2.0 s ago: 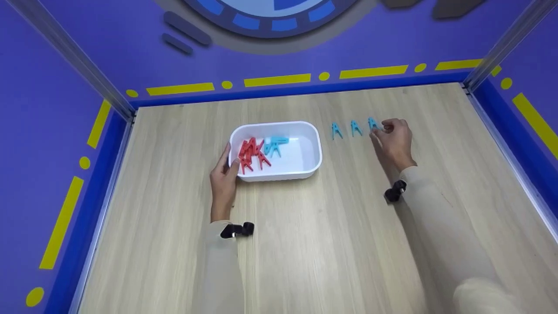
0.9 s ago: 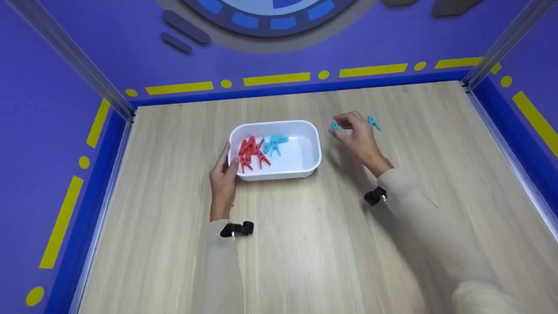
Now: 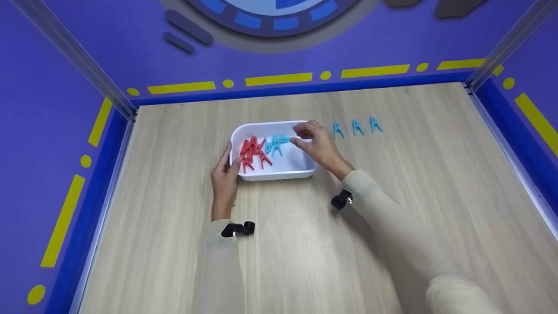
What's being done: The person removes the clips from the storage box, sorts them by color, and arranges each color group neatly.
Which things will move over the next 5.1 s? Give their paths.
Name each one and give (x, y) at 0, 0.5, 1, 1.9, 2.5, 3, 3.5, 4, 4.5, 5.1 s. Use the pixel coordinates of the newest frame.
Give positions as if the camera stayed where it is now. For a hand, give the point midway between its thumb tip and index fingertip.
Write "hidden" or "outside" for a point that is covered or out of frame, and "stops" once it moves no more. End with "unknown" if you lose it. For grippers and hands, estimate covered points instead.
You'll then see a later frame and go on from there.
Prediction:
blue clothespin: (276, 148) (276, 148) (276, 148) (277, 150) (278, 151) (281, 149) (289, 145) (299, 143) (316, 139) (336, 142)
right hand: (296, 138) (287, 145) (283, 152) (288, 154) (283, 158) (287, 154) (294, 152) (305, 151) (322, 149) (340, 149)

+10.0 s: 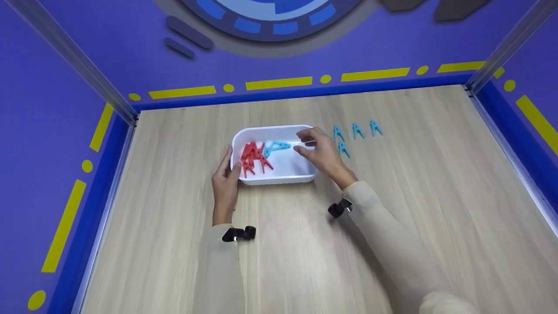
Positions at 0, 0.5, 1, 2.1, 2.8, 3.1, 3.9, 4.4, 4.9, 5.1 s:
blue clothespin: (281, 146) (281, 146) (281, 146) (280, 146) (280, 148) (279, 145) (284, 143) (303, 143) (325, 142) (332, 142)
right hand: (300, 145) (292, 146) (287, 146) (285, 150) (288, 151) (284, 149) (287, 148) (308, 148) (330, 146) (338, 146)

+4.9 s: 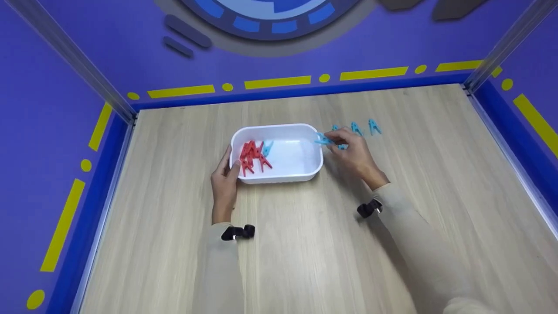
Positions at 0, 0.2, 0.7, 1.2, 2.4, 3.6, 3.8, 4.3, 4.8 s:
blue clothespin: (323, 140) (331, 141) (343, 142) (354, 143) (359, 149) stops
right hand: (329, 144) (337, 145) (349, 146) (360, 147) (369, 150) (367, 146) (367, 147) stops

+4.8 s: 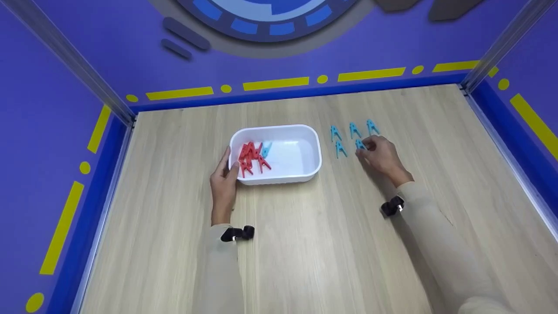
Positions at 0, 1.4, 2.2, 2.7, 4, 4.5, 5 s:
blue clothespin: (265, 150) (265, 150) (265, 150) (265, 150) (269, 156) (273, 156) (283, 146)
right hand: (363, 150) (341, 137) (300, 146) (280, 150) (273, 157) (281, 156) (289, 152)

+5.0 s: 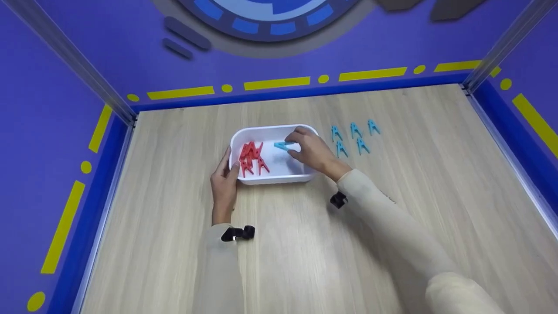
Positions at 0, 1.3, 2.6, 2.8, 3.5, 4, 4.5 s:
blue clothespin: (283, 146) (340, 135) (377, 142) (379, 143) (381, 143) (381, 142) (379, 137)
right hand: (290, 151) (346, 144) (383, 150) (384, 150) (385, 150) (384, 149) (378, 141)

